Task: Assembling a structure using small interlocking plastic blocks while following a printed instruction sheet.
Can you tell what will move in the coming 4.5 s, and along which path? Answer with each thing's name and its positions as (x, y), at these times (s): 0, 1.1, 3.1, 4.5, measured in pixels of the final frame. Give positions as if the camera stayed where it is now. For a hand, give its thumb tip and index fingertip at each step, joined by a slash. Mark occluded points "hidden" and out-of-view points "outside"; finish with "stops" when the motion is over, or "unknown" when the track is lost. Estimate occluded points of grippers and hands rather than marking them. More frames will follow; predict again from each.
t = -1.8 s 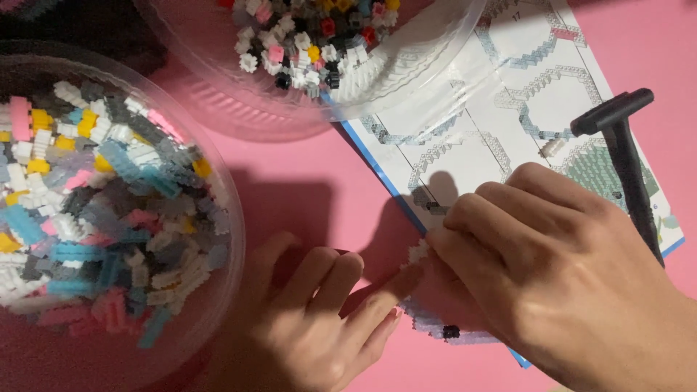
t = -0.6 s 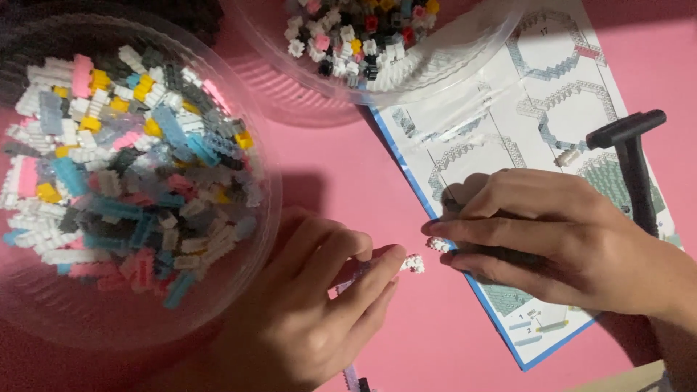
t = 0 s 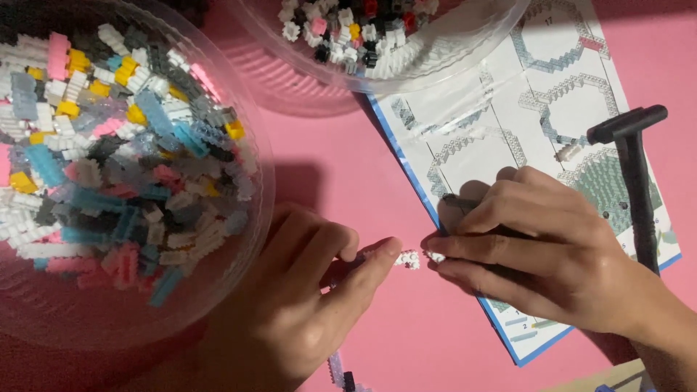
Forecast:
curved white, lilac and black block structure: (346, 272) (339, 271) (339, 379) (341, 377)
small black plastic hammer: (637, 174) (637, 174) outside (664, 197)
small white block piece: (435, 257) (422, 265) (423, 273) (427, 271)
left hand: (373, 252)/(391, 241) (377, 254)/(384, 239) (354, 265)/(396, 244) (370, 256)/(402, 251)
right hand: (441, 268)/(432, 243) (421, 281)/(428, 257) outside (650, 235)/(673, 216)

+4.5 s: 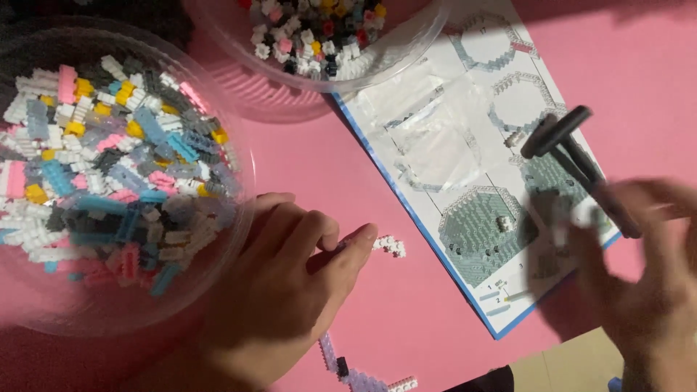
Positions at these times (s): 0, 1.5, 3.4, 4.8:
curved white, lilac and black block structure: (329, 346) (339, 264) (336, 268) (338, 270)
small black plastic hammer: (583, 166) (558, 160) hidden (582, 145)
small white block piece: (503, 223) (414, 263) stops
left hand: (348, 241)/(374, 231) (383, 260)/(373, 248) (387, 263)/(377, 247) (386, 270)/(383, 249)
right hand: (591, 204)/(605, 186) (411, 272)/(414, 251) unknown

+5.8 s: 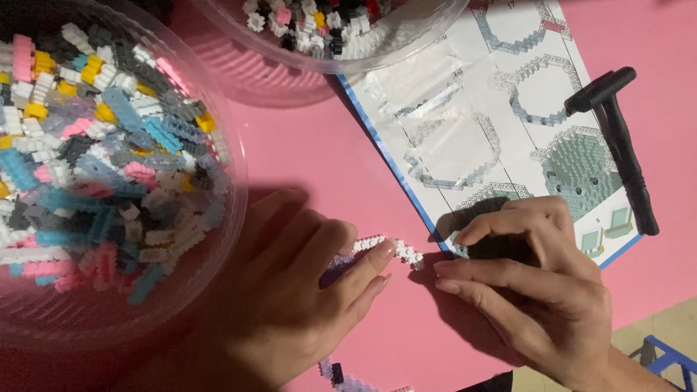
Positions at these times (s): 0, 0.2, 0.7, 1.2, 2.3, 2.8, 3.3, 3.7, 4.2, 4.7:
small black plastic hammer: (621, 139) (621, 139) (621, 139) (621, 139) (621, 139) (621, 139) (621, 139) (621, 139) (616, 136) (494, 299)
small white block piece: hidden hidden (441, 272) hidden (431, 272) (421, 266) (423, 263) (420, 261) (427, 270) (437, 274)
left hand: (395, 262)/(381, 246) (398, 262)/(383, 244) (395, 258)/(381, 247) (397, 262)/(382, 243) (393, 260)/(379, 245) (389, 256)/(377, 244) (392, 257)/(376, 245) (394, 253)/(378, 245) (393, 265)/(385, 248) (391, 278)/(396, 245)
right hand: (449, 283)/(439, 267) (447, 264)/(433, 250) (453, 304)/(447, 275) (428, 285)/(434, 266) (435, 290)/(431, 260) (426, 285)/(425, 256) (428, 280)/(425, 253) (417, 268)/(427, 257) (626, 189)/(641, 167) (558, 319)/(532, 294)

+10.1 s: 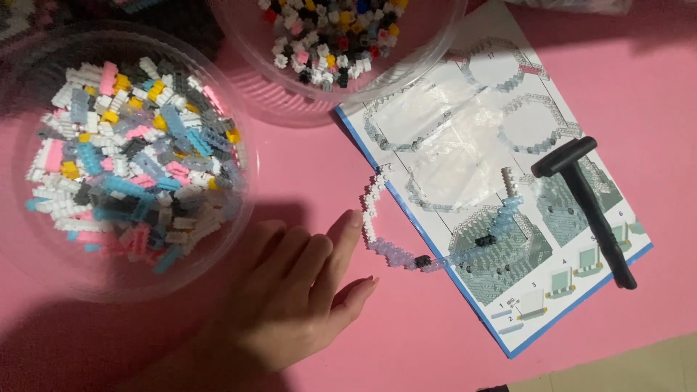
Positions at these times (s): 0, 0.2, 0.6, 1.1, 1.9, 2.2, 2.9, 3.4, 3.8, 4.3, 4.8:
curved white, lilac and black block structure: (408, 260) (408, 260) (408, 260) (408, 260) (391, 298) (386, 295) (385, 290) (387, 288) (388, 285) (394, 252) (405, 263)
left hand: (375, 273)/(354, 213) (378, 273)/(358, 214) (381, 271)/(363, 209) (382, 275)/(366, 214) (378, 281)/(382, 230) (380, 285)/(391, 239) (360, 279)/(392, 232) (369, 275)/(392, 234) (365, 274)/(392, 235) (411, 236)/(428, 170) (407, 234)/(419, 170)

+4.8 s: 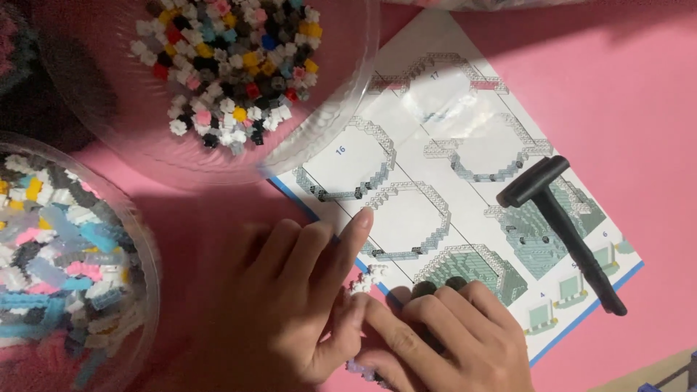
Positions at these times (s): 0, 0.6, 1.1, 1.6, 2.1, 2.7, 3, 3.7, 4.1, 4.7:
curved white, lilac and black block structure: (359, 327) (359, 359) stops
left hand: (360, 288)/(366, 212) (352, 308)/(362, 215) (360, 299)/(361, 216) (357, 306)/(361, 218) (355, 306)/(365, 216) (357, 304)/(365, 217) (352, 300)/(366, 218) (354, 305)/(366, 214) (357, 305)/(366, 214) (364, 301)/(366, 216)
right hand: (357, 354)/(363, 298) (369, 332)/(366, 291) (386, 329)/(377, 298) (383, 316)/(364, 290) (380, 321)/(363, 291) (377, 321)/(364, 292) (378, 324)/(365, 292) (383, 319)/(368, 289) (388, 319)/(373, 287) (396, 306)/(385, 278)

